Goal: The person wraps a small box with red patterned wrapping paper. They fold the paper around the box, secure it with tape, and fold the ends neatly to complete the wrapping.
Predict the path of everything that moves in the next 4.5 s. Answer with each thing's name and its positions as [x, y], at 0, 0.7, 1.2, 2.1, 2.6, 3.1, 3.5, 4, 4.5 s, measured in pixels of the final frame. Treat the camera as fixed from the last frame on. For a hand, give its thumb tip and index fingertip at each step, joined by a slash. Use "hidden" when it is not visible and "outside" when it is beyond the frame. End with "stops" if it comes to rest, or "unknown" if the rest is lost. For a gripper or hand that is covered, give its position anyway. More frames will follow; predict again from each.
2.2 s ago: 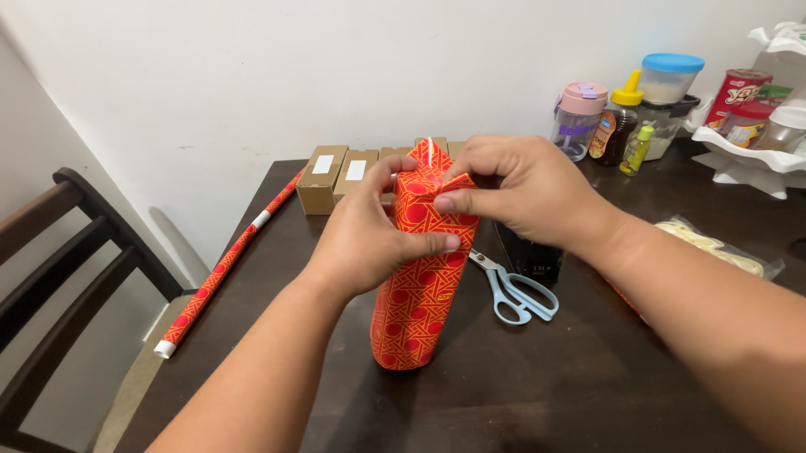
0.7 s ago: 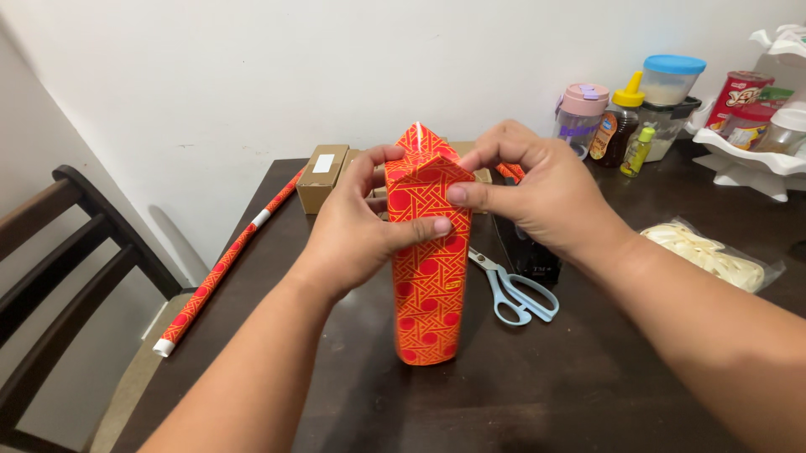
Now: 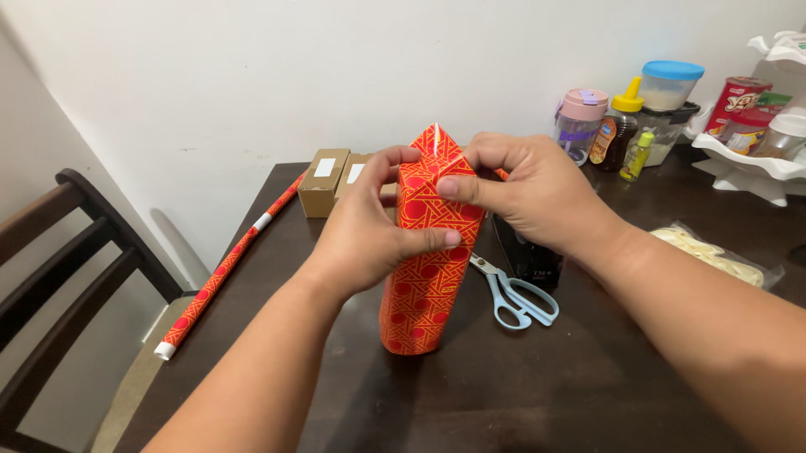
box wrapped in red patterned paper: [426, 252] [436, 233] [440, 254] [449, 259] [444, 250] [453, 255] [464, 241] [451, 241] [435, 232]
left hand: [461, 241]/[417, 157] [467, 242]/[425, 153] [462, 238]/[436, 188] [470, 243]/[445, 205] [475, 251]/[446, 213] [467, 238]/[459, 211] [475, 263]/[471, 223] [463, 248]/[455, 211] [448, 232]/[437, 201]
right hand: [444, 188]/[444, 189] [448, 178]/[434, 145] [463, 167]/[443, 149] [495, 201]/[452, 150] [462, 189]/[451, 146] [472, 175]/[453, 143] [469, 153]/[455, 159] [488, 146]/[470, 155] [557, 229]/[552, 228]

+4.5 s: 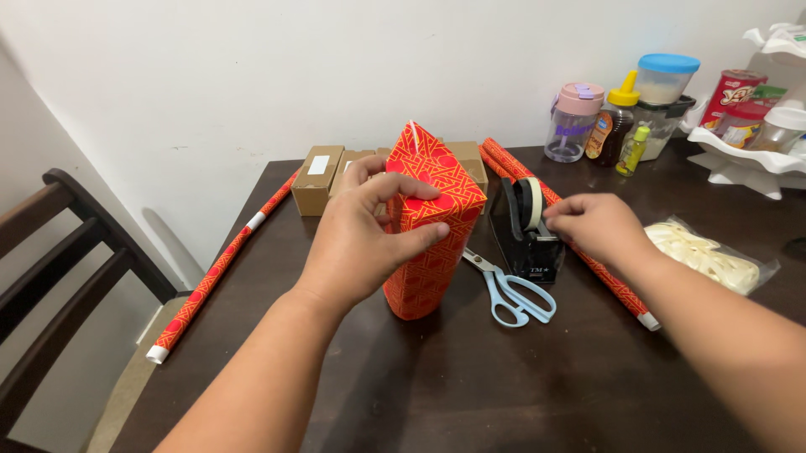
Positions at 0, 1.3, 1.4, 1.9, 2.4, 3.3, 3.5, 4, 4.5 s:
box wrapped in red patterned paper: [431, 229] [430, 227] [430, 227] [427, 231] [432, 233] [436, 254] [437, 254] [436, 253] [438, 243]
piece of clear tape: hidden hidden hidden hidden [555, 253] [468, 188] [466, 190] [463, 196] hidden
left hand: [444, 230]/[433, 197] [443, 231]/[435, 200] [442, 232]/[433, 202] [441, 234]/[433, 201] [447, 239]/[440, 203] [454, 253]/[450, 215] stops
right hand: [554, 224]/[549, 223] [551, 223]/[552, 230] [554, 225]/[551, 231] [551, 244]/[554, 258] [555, 258]/[565, 268] [463, 194]/[471, 195] [460, 197]/[472, 194] [462, 204]/[479, 195] [457, 203]/[450, 106]

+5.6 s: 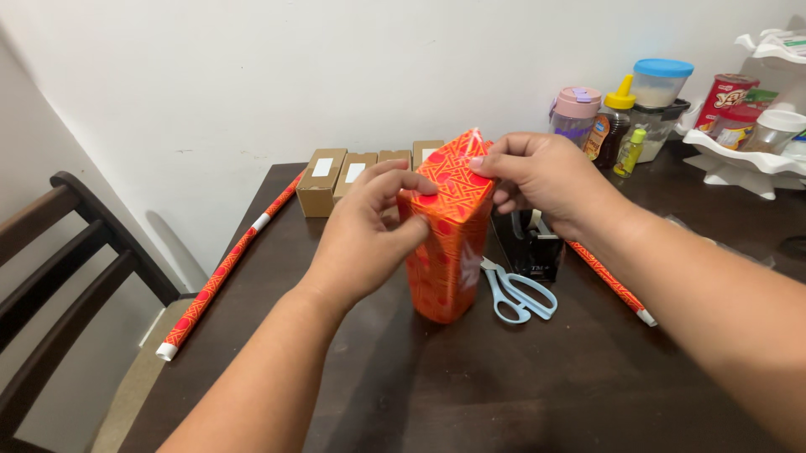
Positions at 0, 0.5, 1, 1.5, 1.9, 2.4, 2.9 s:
box wrapped in red patterned paper: [450, 233] [443, 226] [452, 256] [431, 266] [449, 271] [447, 263] [462, 260]
left hand: [424, 222]/[431, 190] [431, 204]/[412, 161] [462, 231]/[410, 174] [429, 223]/[399, 172] [441, 233]/[425, 183] [449, 234]/[434, 188] [440, 186]/[433, 197]
right hand: [475, 158]/[484, 172] [486, 154]/[483, 168] [456, 174]/[462, 190] [470, 182]/[467, 167] [466, 168]/[457, 175] [469, 162]/[474, 181] [468, 156]/[461, 166]

